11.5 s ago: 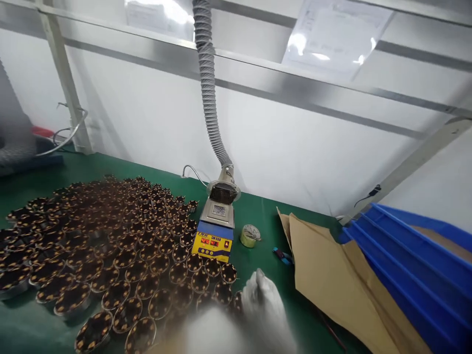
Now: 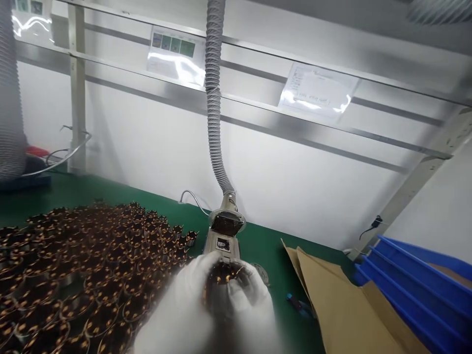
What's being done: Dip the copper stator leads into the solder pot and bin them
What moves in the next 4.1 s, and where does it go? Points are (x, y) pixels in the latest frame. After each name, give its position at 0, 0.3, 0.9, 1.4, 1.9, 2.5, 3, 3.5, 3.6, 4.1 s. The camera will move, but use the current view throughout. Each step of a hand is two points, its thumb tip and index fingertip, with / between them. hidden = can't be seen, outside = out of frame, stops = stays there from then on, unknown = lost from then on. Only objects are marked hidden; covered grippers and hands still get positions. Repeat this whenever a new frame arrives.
copper-wound stator with metal rim: (224, 287) (226, 282) (204, 301) (205, 295) (197, 299) (209, 293) (208, 294) (205, 297) (203, 300) (200, 304)
left hand: (214, 289)/(220, 256) (212, 297)/(228, 277) (199, 264)/(201, 274) (206, 279)/(211, 277) (200, 261)/(199, 263) (211, 301)/(215, 269) (201, 263)/(207, 254) (202, 266)/(202, 252) (201, 265)/(198, 262) (202, 276)/(201, 255)
right hand: (231, 280)/(230, 263) (220, 292)/(229, 259) (212, 296)/(205, 282) (215, 286)/(204, 285) (205, 290)/(201, 275) (224, 274)/(194, 287) (198, 313)/(217, 275) (198, 306)/(219, 285) (199, 307)/(217, 288) (192, 305)/(213, 278)

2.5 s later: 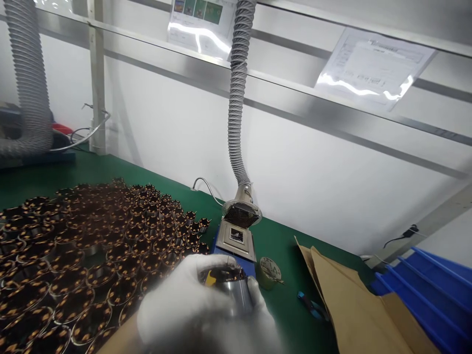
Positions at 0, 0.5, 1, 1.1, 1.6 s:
copper-wound stator with metal rim: (233, 291) (231, 291) (228, 294) (225, 296) (222, 299)
left hand: (237, 300)/(238, 265) (228, 259)/(230, 248) (228, 262)/(225, 245) (226, 261)/(221, 255) (227, 272)/(223, 248)
right hand: (250, 273)/(216, 281) (219, 307)/(237, 269) (219, 300)/(241, 281) (220, 301)/(238, 284) (212, 297)/(233, 272)

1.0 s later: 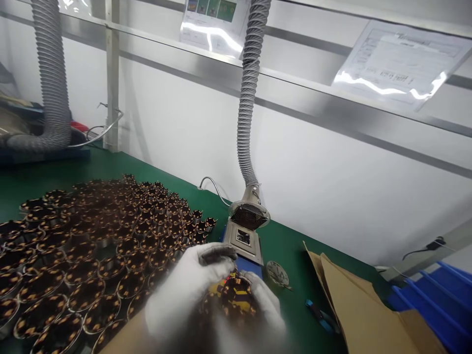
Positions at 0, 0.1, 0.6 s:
left hand: (238, 266)/(234, 247) (235, 264)/(229, 257) (236, 276)/(232, 250)
right hand: (226, 303)/(249, 286) (228, 305)/(246, 288) (219, 299)/(241, 275)

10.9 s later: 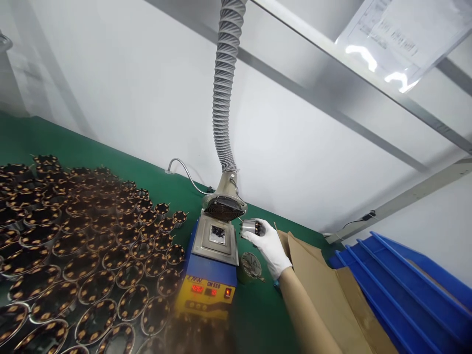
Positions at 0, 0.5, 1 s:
copper-wound stator with metal rim: (252, 229) (273, 307) outside
right hand: (243, 232)/(250, 222) (294, 290)/(265, 290) outside

